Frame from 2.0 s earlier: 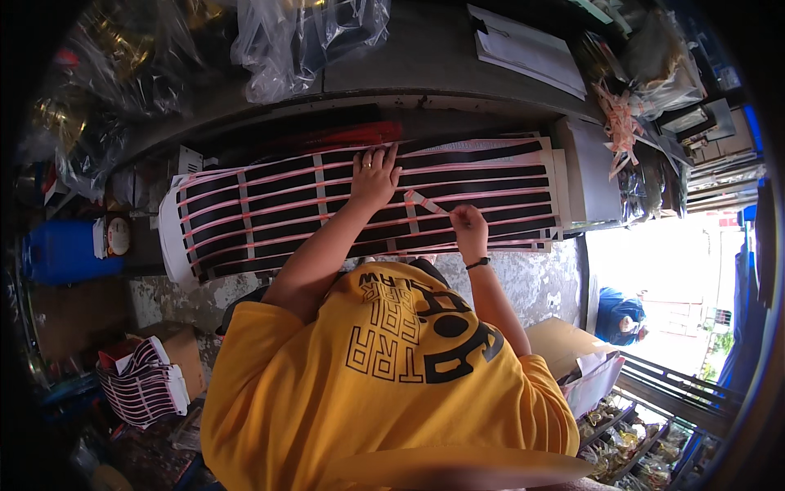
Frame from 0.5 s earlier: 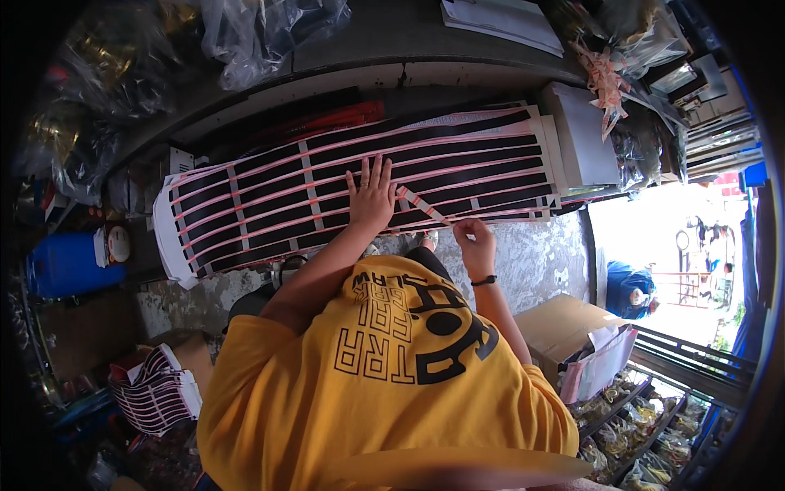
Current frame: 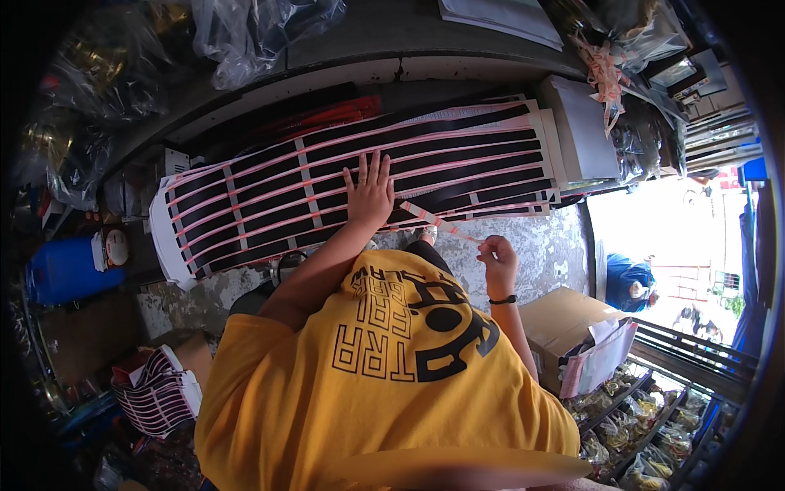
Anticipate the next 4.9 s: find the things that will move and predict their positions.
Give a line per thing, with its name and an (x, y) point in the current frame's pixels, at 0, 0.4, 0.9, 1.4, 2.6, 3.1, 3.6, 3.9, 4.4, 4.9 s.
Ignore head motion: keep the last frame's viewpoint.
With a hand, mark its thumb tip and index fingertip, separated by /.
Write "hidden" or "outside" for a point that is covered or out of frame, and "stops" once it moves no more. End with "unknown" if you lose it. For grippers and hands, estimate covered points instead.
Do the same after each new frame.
sheet of black ribbon strips with white paper end: (346, 184) (346, 184) (346, 184) (346, 184) (346, 184) (346, 184) (346, 184) (346, 184) (346, 184) (359, 169)
pink-striped tape strip: (432, 218) (454, 220) (589, 238) (638, 154) (622, 73) (600, 58) hidden hidden hidden hidden
right hand: (483, 245)/(485, 243) (502, 233)/(503, 232) (598, 250)/(600, 243) (644, 138)/(645, 130) (628, 74)/(632, 45) (599, 62)/(601, 37) (606, 67)/(630, 39) (632, 46)/(655, 33) (448, 126)/(448, 120) (374, 157)/(374, 131)

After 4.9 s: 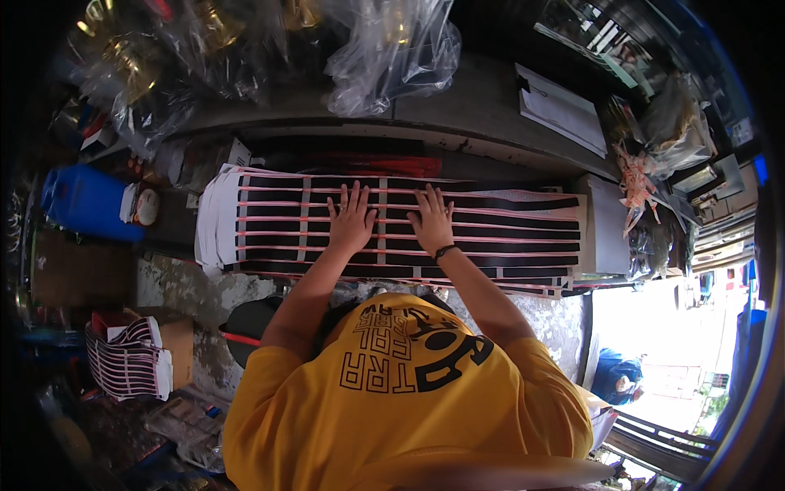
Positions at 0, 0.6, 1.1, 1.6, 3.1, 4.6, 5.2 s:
sheet of black ribbon strips with white paper end: (395, 221) (419, 230) (416, 232) stops
pink-striped tape strip: (381, 220) (381, 220) (381, 220) (381, 220) (381, 220) (381, 220) (401, 228)
left hand: (372, 211)/(364, 187) (401, 218)/(393, 193) (396, 209)/(393, 183) (397, 208)/(392, 183) (409, 186)/(410, 179) (394, 189)/(403, 168) (392, 183)/(405, 167)
right hand: (412, 214)/(419, 190) (441, 224)/(449, 204) (407, 197)/(417, 185) (405, 199)/(423, 180) (412, 188)/(415, 186) (411, 194)/(414, 192) (405, 196)/(408, 196)

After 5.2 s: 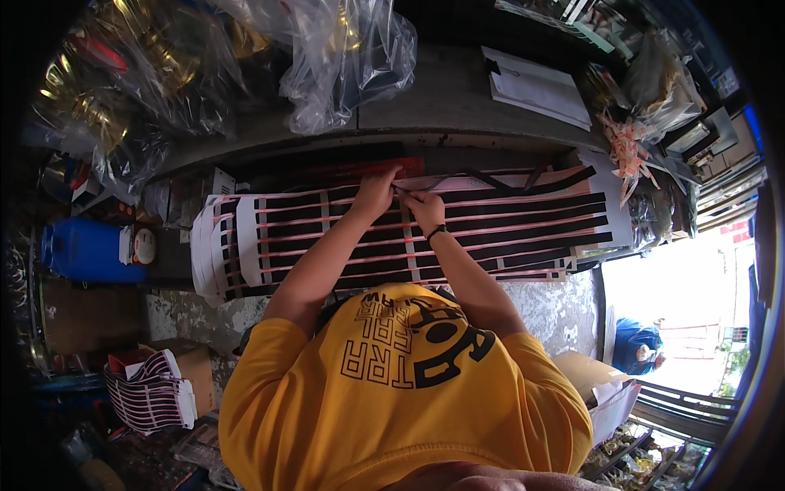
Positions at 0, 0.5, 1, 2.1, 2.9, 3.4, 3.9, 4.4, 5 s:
pink-striped tape strip: (407, 231) (407, 232) (409, 232) (407, 232) (411, 234) (424, 250) (433, 269) (534, 291) (633, 159)
left hand: (390, 186)/(401, 168) (391, 181)/(401, 159) (397, 219)/(394, 194) (401, 218)/(394, 193) (397, 216)/(396, 193) (398, 217)/(396, 193) (401, 240)/(399, 217) (400, 241)/(398, 218) (395, 241)/(395, 216)
right hand: (404, 197)/(407, 196) (407, 202)/(408, 200) (404, 197)/(406, 194) (413, 197)/(414, 194) (453, 236)/(453, 237) (473, 252)/(470, 252) (480, 272)/(479, 275) (564, 285)/(560, 286) (628, 165)/(635, 145)

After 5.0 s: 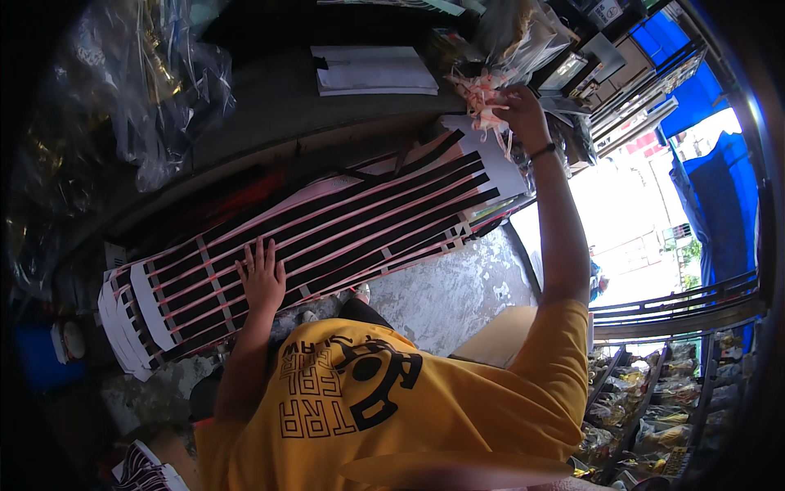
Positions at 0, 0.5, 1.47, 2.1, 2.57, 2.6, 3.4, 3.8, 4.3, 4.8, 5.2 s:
pink-striped tape strip: (215, 281) (215, 281) (215, 281) (215, 281) (215, 281) (215, 281) (215, 281) (215, 281) (215, 281) (215, 281) (243, 268)
left hand: (278, 264)/(271, 241) (281, 265)/(272, 242) (254, 275)/(231, 256) (227, 240)/(220, 223) (231, 234)/(229, 224) (231, 234)/(229, 225) (239, 225)/(239, 222) (232, 219)/(233, 215) (231, 242)/(231, 231) stops
right hand: (493, 115)/(497, 94) (486, 98)/(503, 61) (345, 260)/(338, 237) (254, 233)/(250, 217) (250, 231)/(248, 217) (249, 231)/(248, 217) (245, 230)/(248, 227) (242, 237)/(245, 235) (243, 228)/(243, 220) (246, 239)/(250, 237) (251, 237)/(254, 241)

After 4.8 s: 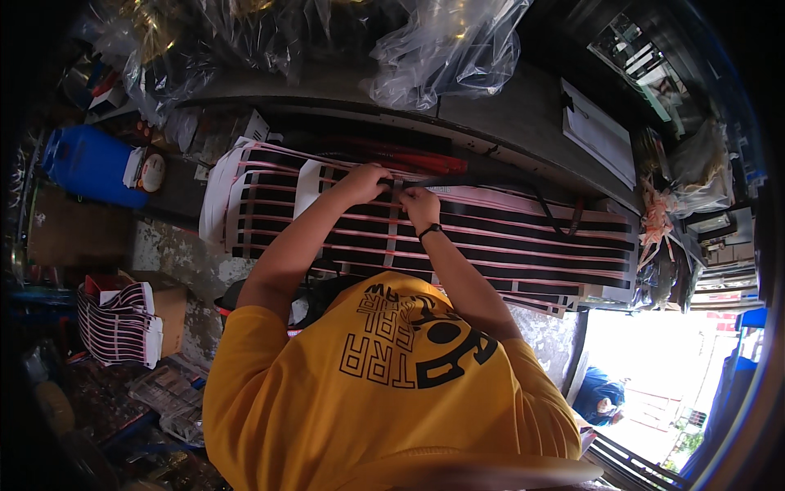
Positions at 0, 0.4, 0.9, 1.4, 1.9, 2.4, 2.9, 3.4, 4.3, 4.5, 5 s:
pink-striped tape strip: (392, 225) (394, 222) (397, 222) (397, 227) (397, 223) (398, 223) (396, 228) (395, 228) (401, 235) (403, 245) (407, 265)
left hand: (386, 189)/(389, 178) (389, 185)/(391, 179) (389, 176)/(391, 173) (377, 166)/(378, 166) (385, 191)/(389, 185) (387, 189)/(391, 183) (387, 213)/(389, 190) stops
right hand: (401, 195)/(403, 194) (404, 195)/(402, 200) (404, 192)/(404, 195) (401, 194)/(403, 197) (402, 193)/(404, 192) (399, 186)/(404, 176) (402, 193)/(401, 191) (409, 211)/(407, 208) (430, 257)/(429, 254) (434, 273)/(433, 269) (442, 301)/(443, 296)

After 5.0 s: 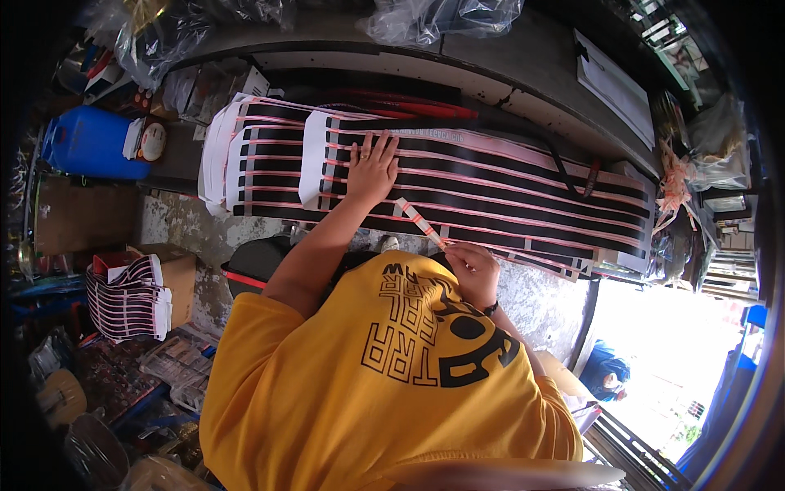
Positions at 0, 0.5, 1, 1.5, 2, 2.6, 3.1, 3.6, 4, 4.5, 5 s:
pink-striped tape strip: (413, 215) (424, 233) (422, 215) (524, 235) (539, 220) (668, 231) (668, 177) hidden hidden hidden hidden
left hand: (395, 161)/(396, 139) (395, 162)/(395, 136) (393, 175)/(392, 151) (396, 178)/(391, 153) (404, 183)/(399, 155) (439, 229)/(448, 219) (430, 234)/(432, 210) (396, 221)/(395, 199) (315, 162)/(308, 145) (325, 127)/(320, 120) (325, 132)/(329, 131)
right hand: (451, 256)/(451, 250) (468, 263)/(469, 254) (467, 231)/(467, 227) (582, 262)/(583, 257) (584, 237)/(583, 230) (679, 231)/(680, 226) (669, 169)/(676, 158) (690, 156)/(697, 145) (535, 148)/(534, 141) (353, 150)/(355, 132) (341, 137)/(352, 125)

